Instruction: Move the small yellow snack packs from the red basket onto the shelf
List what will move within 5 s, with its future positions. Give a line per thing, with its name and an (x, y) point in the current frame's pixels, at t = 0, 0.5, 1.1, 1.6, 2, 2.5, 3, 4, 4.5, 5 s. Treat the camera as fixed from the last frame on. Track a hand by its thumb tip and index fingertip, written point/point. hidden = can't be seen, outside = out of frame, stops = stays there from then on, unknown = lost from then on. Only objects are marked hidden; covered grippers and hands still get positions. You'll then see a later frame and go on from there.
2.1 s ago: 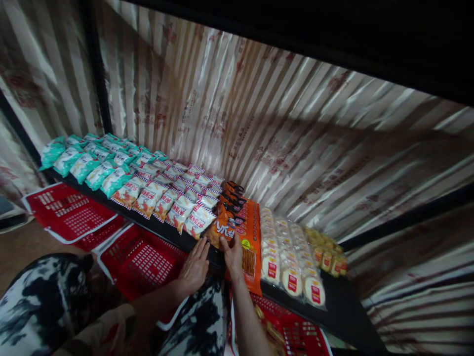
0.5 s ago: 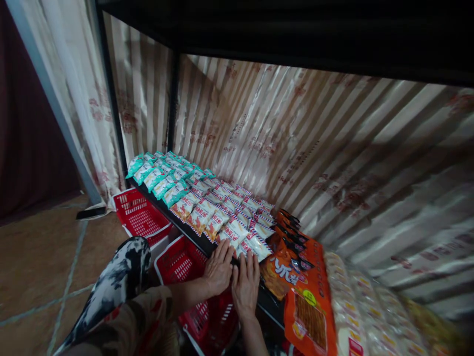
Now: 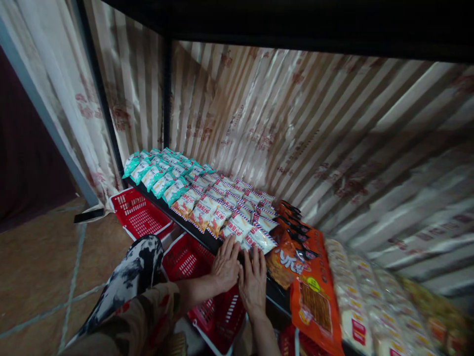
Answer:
left hand: (235, 265)/(238, 244) (222, 250)/(224, 233) (207, 233)/(211, 219) (206, 232)/(211, 217) (200, 219)/(200, 205) (187, 202)/(186, 192) (188, 197)/(189, 186) (208, 188)/(211, 181) (210, 189)/(211, 184) (238, 196)/(239, 190)
right hand: (240, 266)/(245, 249) (237, 276)/(240, 257) (229, 269)/(232, 252) (230, 274)/(232, 260) (234, 286)/(235, 271) (228, 286)/(229, 270) (229, 294)/(229, 278) (224, 205)/(225, 194) (219, 187)/(223, 185) (247, 193)/(253, 191)

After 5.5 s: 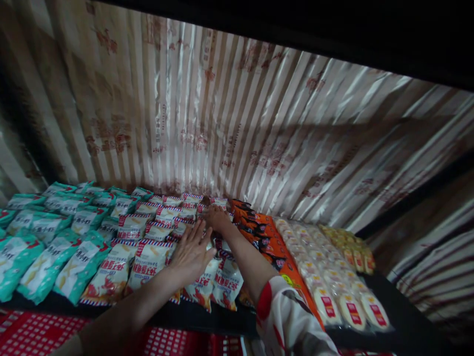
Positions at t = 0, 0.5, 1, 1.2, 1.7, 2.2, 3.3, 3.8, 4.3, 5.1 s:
left hand: (214, 249)/(212, 229) (223, 262)/(220, 243) (240, 283)/(242, 264) (268, 324)/(279, 306) (301, 355)/(298, 328) (301, 350)/(297, 322) (318, 349)/(304, 322) (300, 325)/(295, 305) (300, 317)/(290, 297) (310, 323)/(298, 303)
right hand: (205, 214)/(209, 207) (210, 223)/(216, 225) (229, 221)/(227, 214) (271, 232)/(264, 220) (301, 307)/(288, 286) (296, 298)/(286, 279) (271, 268)/(267, 253) (270, 264)/(266, 250) (267, 254)/(266, 243) (378, 315)/(379, 297)

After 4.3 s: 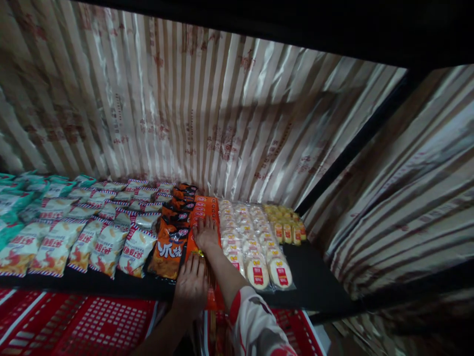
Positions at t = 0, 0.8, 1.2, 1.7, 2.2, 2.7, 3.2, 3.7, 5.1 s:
left hand: (202, 275)/(203, 261) (205, 278)/(205, 264) (205, 278)/(205, 264) (206, 278)/(204, 265) (207, 277)/(204, 263) (207, 278)/(204, 263) (207, 278)/(204, 262) (208, 277)/(205, 262) (225, 270)/(224, 261)
right hand: (194, 226)/(200, 218) (269, 269)/(279, 255) (260, 271)/(276, 258) stops

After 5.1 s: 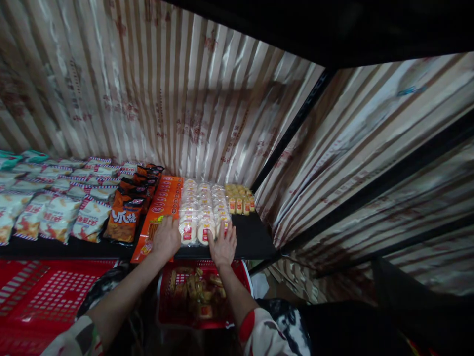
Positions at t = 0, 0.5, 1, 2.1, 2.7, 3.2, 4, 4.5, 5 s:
left hand: (176, 229)/(178, 224) (205, 243)/(208, 229) (205, 240)/(207, 225) (207, 242)/(208, 225) (208, 247)/(211, 230) (209, 254)/(208, 237) (180, 219)/(182, 208) (164, 209)/(169, 207) (169, 201)/(172, 201)
right hand: (209, 232)/(224, 221) (211, 232)/(224, 222) (211, 233)/(224, 222) (223, 235)/(230, 223) (219, 241)/(223, 228) (210, 248)/(211, 234) (196, 235)/(197, 221) (160, 209)/(164, 204) (162, 213)/(173, 206)

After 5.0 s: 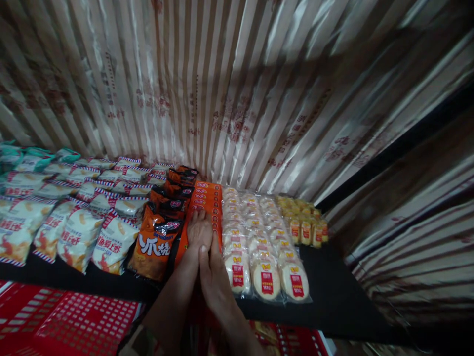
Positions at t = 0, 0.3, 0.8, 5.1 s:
right hand: (203, 247)/(213, 231) (203, 245)/(212, 232) (205, 245)/(213, 232) outside/(339, 353)

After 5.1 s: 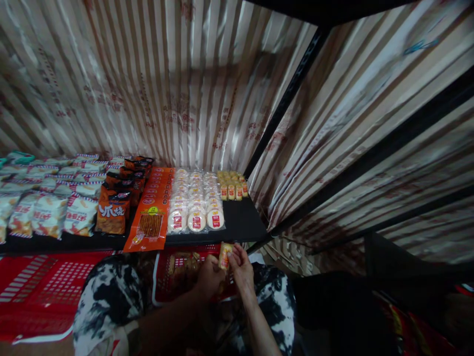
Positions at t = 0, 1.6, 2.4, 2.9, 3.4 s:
small yellow snack pack: (225, 256) (239, 228) (241, 220) (245, 210) (249, 203)
right hand: (230, 253)/(234, 245) (239, 232)/(242, 227) (241, 224)/(243, 220) (245, 215)/(248, 211) (248, 205)/(252, 203)

